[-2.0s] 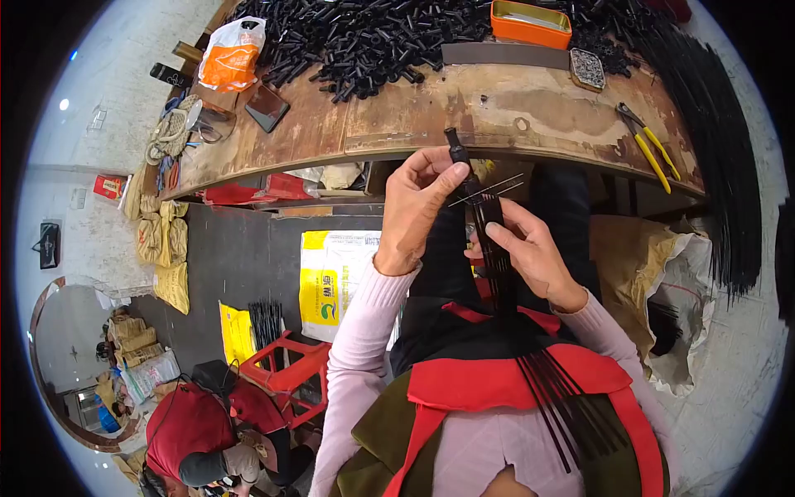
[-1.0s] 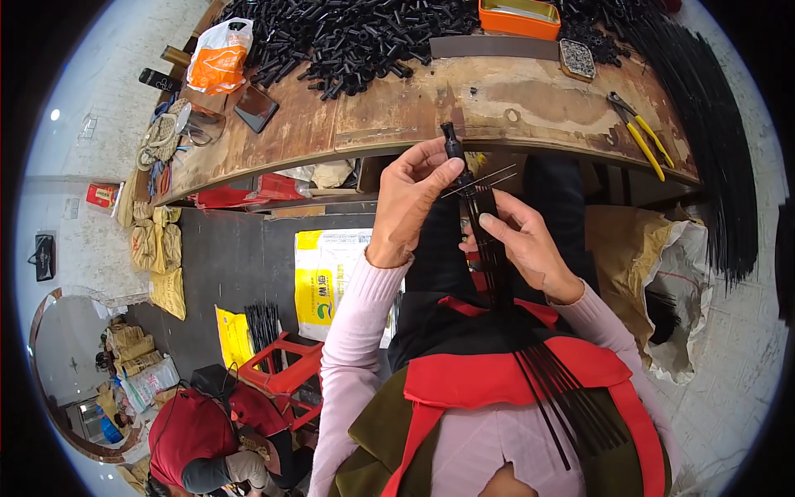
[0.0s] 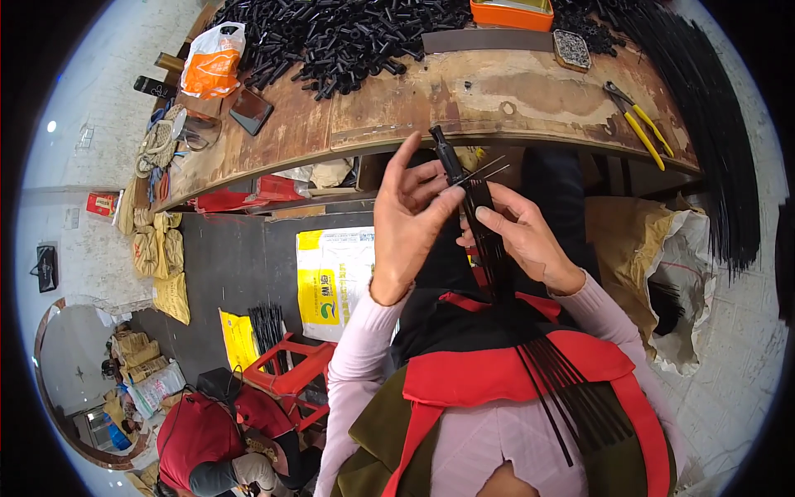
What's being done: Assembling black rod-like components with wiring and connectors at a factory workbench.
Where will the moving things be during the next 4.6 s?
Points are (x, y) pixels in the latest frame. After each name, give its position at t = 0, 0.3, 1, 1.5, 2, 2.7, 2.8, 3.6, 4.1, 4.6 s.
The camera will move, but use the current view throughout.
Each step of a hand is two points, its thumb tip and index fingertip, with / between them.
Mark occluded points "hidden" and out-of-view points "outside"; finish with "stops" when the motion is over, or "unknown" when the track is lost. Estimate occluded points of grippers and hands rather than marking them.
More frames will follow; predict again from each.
black umbrella rib bundle with tubular runner and wire: (491, 248) (491, 248) (469, 231) (429, 205) (423, 194) (423, 193) (422, 194) (421, 165) (415, 165) (413, 163)
left hand: (458, 194)/(418, 139) (452, 191)/(416, 136) (443, 196)/(431, 164) (416, 185)/(418, 159) (416, 177)/(419, 147) (415, 169)/(419, 144) (413, 170)/(418, 145) (458, 164)/(441, 141) (458, 156)/(452, 135) (463, 169)/(456, 154)
right hand: (481, 210)/(464, 193) (479, 211)/(463, 194) (468, 213)/(450, 186) (446, 205)/(437, 190) (441, 195)/(434, 184) (448, 190)/(443, 180) (448, 191)/(443, 181) (456, 177)/(453, 164) (462, 169)/(468, 155) (458, 184)/(460, 171)

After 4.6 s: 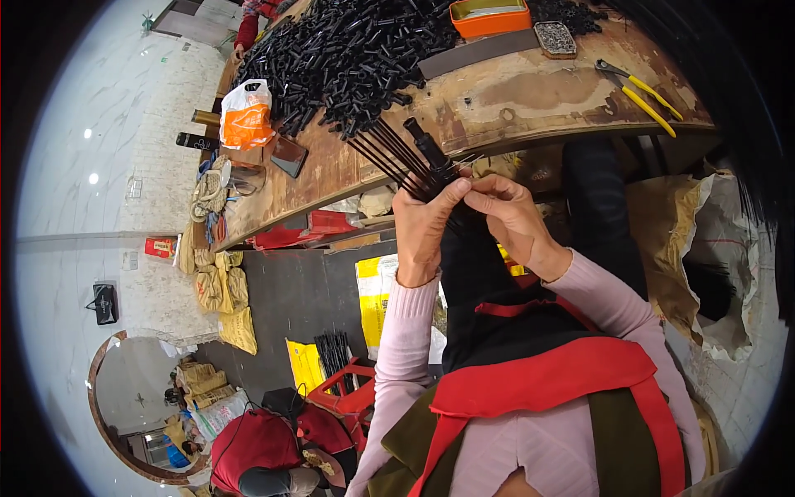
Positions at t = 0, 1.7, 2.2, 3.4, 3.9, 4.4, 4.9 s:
black umbrella rib bundle with tubular runner and wire: (425, 184) (447, 196) (444, 202) (473, 215) stops
yellow-handled cutting pliers: (638, 93) (638, 93) (638, 93) (551, 222) (557, 214) (576, 241) (570, 249)
left hand: (467, 181)/(461, 169) (476, 185)/(478, 182) (480, 208)/(483, 207) (509, 225)/(522, 202) (519, 229)/(524, 187) (510, 230)/(523, 184) (509, 228)/(528, 188)
right hand: (471, 196)/(470, 183) (481, 196)/(458, 188) (598, 148)/(597, 131) (548, 232)/(534, 206) (579, 235)/(567, 198) (589, 284)/(587, 267) (573, 283)/(574, 279)

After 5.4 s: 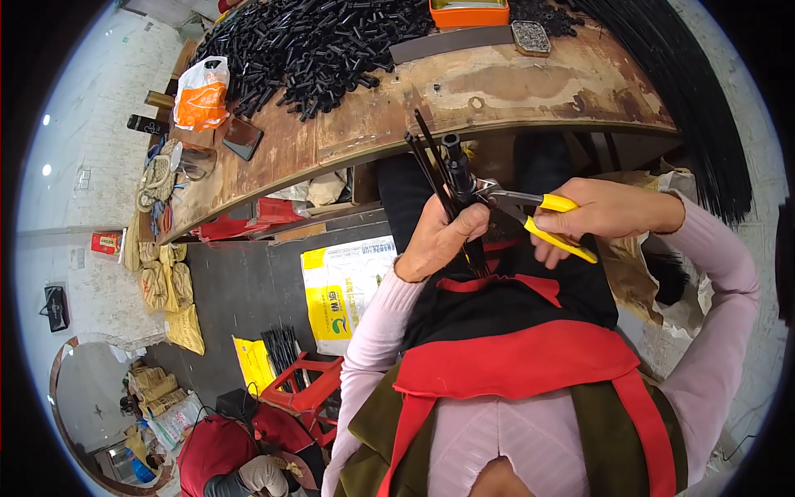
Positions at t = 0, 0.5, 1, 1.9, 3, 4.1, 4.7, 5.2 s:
black umbrella rib bundle with tubular runner and wire: (452, 201) (450, 199) (442, 189) (447, 194) (459, 190) (465, 204) (453, 196) (438, 163)
yellow-handled cutting pliers: (538, 215) (530, 219) (521, 207) (531, 171) (551, 187) (558, 230) (534, 211) (541, 88)
left hand: (484, 205)/(490, 202) (481, 199)/(488, 199) (473, 188)/(478, 186) (480, 190)/(477, 201) (498, 187)/(504, 167) (503, 214)/(514, 184) (495, 197)/(495, 186) (467, 158)/(463, 129)
right hand: (533, 221)/(545, 243) (519, 227)/(540, 243) (514, 222)/(508, 214) (548, 170)/(516, 128) (564, 201)/(551, 164) (581, 273)/(554, 257) (538, 224)/(537, 220) (558, 95)/(544, 78)

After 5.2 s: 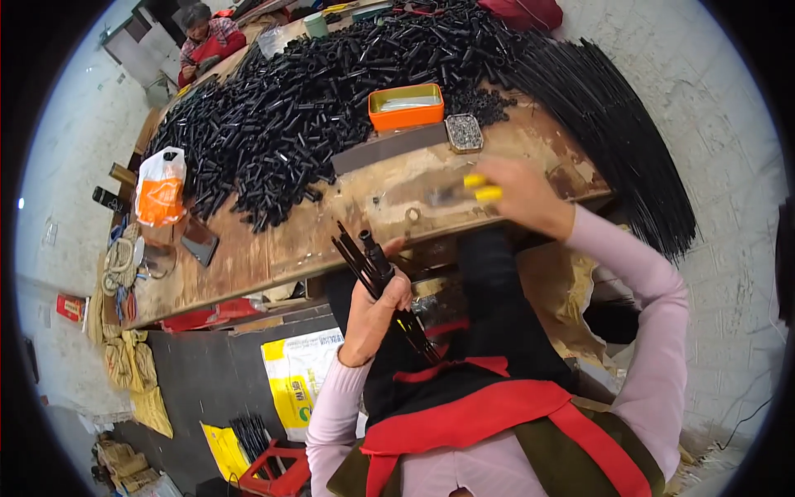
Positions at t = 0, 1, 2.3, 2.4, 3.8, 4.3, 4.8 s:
black umbrella rib bundle with tubular runner and wire: (379, 281) (387, 292) (396, 323) (396, 323) (397, 317) (391, 322) (387, 305)
yellow-handled cutting pliers: (472, 190) (480, 147) (463, 287) (463, 286) (472, 318) (470, 319) (463, 285)
left hand: (405, 276)/(400, 243) (400, 288)/(413, 256) (387, 318)/(428, 275) (387, 317)/(429, 275) (385, 300)/(429, 301) (376, 301)/(422, 303) (370, 278)/(421, 281)
right hand: (489, 190)/(476, 175) (461, 171)/(460, 175) (427, 313)/(425, 302) (427, 311)/(425, 300) (477, 330)/(467, 324) (466, 331)/(480, 340) (465, 308)/(460, 293)

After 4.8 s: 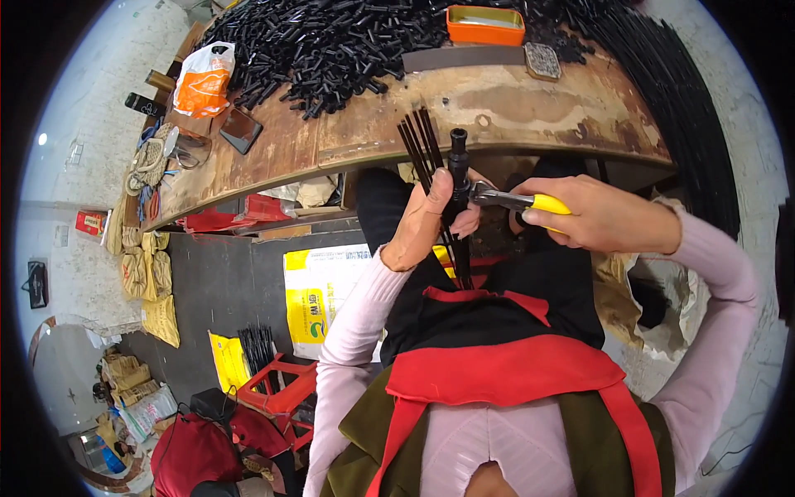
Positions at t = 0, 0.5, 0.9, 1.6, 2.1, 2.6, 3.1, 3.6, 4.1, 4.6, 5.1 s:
black umbrella rib bundle with tubular runner and wire: (448, 203) (390, 195) (537, 195) (519, 245) (532, 242) (513, 244) (513, 241) (498, 207) (503, 195) (530, 221) (532, 248)
yellow-handled cutting pliers: (528, 203) (562, 121) stops
small round black plastic cap: hidden hidden hidden hidden hidden hidden hidden hidden hidden (572, 166) (579, 185)
left hand: (439, 167)/(487, 187) (229, 195)/(261, 167) (397, 204)/(421, 193) (497, 220)/(497, 204) (529, 234)/(524, 225) (511, 220)/(516, 222) (517, 241)/(518, 227) (496, 184)/(496, 183) (505, 175)/(508, 171) (557, 198)/(566, 181) (561, 220)/(574, 195)
right hand: (531, 222)/(523, 210) (494, 281)/(476, 261) (618, 212)/(634, 179) (507, 233)/(509, 219) (536, 246)/(556, 236) (528, 239)/(538, 218) (532, 233)/(550, 213) (540, 149)/(538, 142) (580, 72)/(587, 65) (585, 175)/(576, 158) (593, 192)/(589, 178)

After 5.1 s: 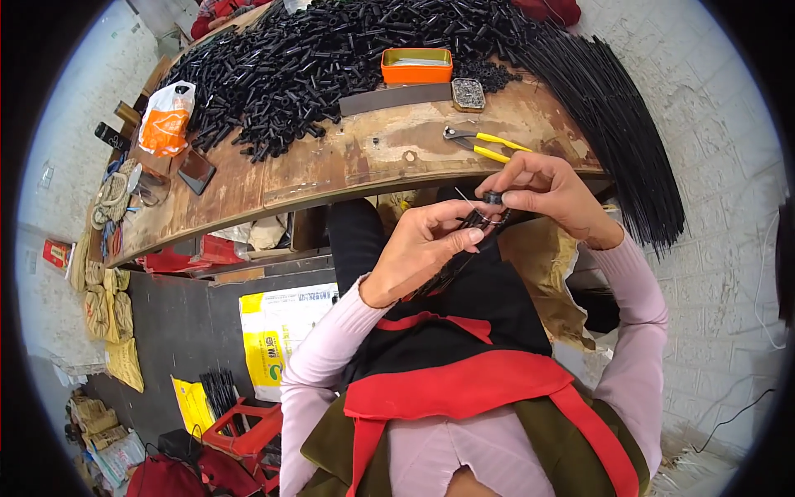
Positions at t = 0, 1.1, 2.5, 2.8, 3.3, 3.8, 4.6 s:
black umbrella rib bundle with tubular runner and wire: (455, 263) (449, 259) (459, 257) (452, 234) (344, 240) (335, 232) (376, 233)
small round black plastic cap: (493, 199) (487, 194) (495, 211) (455, 199) (291, 192) (293, 180) (341, 173)
left hand: (479, 233)/(492, 210) (479, 224)/(488, 206) (474, 218)/(483, 217) (464, 217)/(447, 207) (317, 208)/(278, 180) (294, 192)/(296, 162) (364, 182)/(356, 157)
right hand: (507, 203)/(502, 191) (499, 194)/(494, 185) (500, 229)/(505, 207) (456, 217)/(456, 186) (345, 245)/(344, 237) (342, 231)/(342, 224) (389, 231)/(392, 232)

